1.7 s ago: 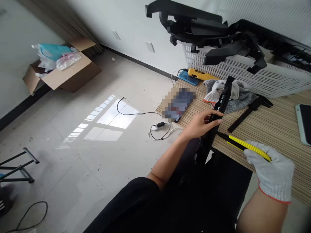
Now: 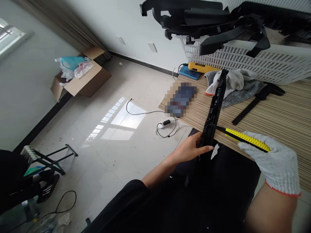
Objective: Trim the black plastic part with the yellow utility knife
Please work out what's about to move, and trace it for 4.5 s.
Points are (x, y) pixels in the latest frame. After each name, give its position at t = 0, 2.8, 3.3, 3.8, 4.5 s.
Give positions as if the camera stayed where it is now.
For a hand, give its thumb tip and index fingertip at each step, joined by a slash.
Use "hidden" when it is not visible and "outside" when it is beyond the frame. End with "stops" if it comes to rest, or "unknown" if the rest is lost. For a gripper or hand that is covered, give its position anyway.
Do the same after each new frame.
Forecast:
long black plastic part: (210, 128) (224, 95) (228, 94) (224, 96) (209, 126)
yellow utility knife: (244, 138) hidden hidden (251, 132) (246, 133)
left hand: (214, 147)/(211, 140) (228, 108)/(221, 111) (221, 101)/(224, 111) (223, 104)/(222, 111) (187, 98)/(181, 87)

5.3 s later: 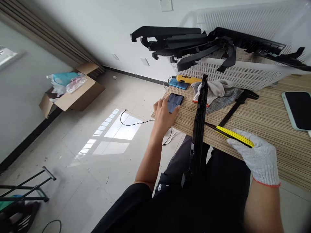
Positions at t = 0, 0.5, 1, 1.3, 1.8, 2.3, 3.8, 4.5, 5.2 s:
long black plastic part: (198, 131) (199, 127) (199, 124) (199, 123) (198, 118) stops
yellow utility knife: (232, 135) (231, 134) (235, 148) (234, 148) (233, 146) (228, 141) (224, 158) (223, 158) (219, 161)
left hand: (178, 107)/(171, 98) (199, 149)/(198, 147) (196, 144)/(197, 145) (196, 140)/(196, 144) (195, 135)/(195, 141) (202, 138)/(194, 139) (201, 143)/(197, 140) stops
right hand: (228, 139)/(233, 132) (226, 138)/(232, 129) (231, 155)/(236, 143) (230, 156)/(234, 142) (230, 151)/(234, 140) (227, 146)/(228, 137) (223, 166)/(220, 146) (221, 163)/(219, 144) (219, 166)/(216, 148)

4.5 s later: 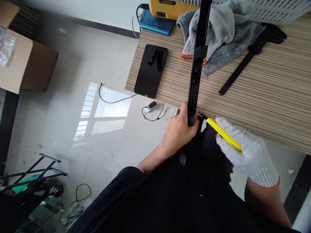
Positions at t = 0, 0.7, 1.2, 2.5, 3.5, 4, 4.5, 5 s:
long black plastic part: (195, 84) (195, 84) (195, 84) (193, 111) (196, 117) (197, 113) (203, 123) (209, 122)
yellow utility knife: (222, 133) (217, 137) (220, 138) (253, 94) (262, 103) (275, 102) (255, 101) (257, 103)
left hand: (194, 118)/(191, 112) (194, 118)/(191, 112) (194, 118)/(191, 112) (208, 121)/(198, 112) (205, 125)/(200, 111) (207, 125)/(198, 108) (213, 129)/(201, 125) (220, 137)/(208, 128)
right hand: (218, 138)/(218, 118) (216, 142)/(215, 123) (219, 141)/(217, 123) (252, 105)/(240, 109) (259, 120)/(255, 102) (257, 126)/(260, 101) (242, 118)/(244, 101) (238, 120)/(238, 109)

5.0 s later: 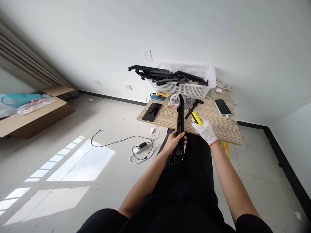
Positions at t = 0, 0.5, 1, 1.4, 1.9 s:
long black plastic part: (180, 128) (187, 136) (197, 131) (194, 116) (190, 117)
yellow utility knife: (195, 117) (192, 120) (210, 122) (208, 115) (196, 119)
left hand: (186, 133)/(182, 135) (194, 150)/(191, 140) (196, 156)/(195, 150) (196, 136)/(196, 138) (191, 133)/(191, 135)
right hand: (191, 124)/(192, 123) (186, 125)/(191, 124) (199, 126)/(204, 128) (197, 122)/(200, 124) (190, 124)/(194, 125)

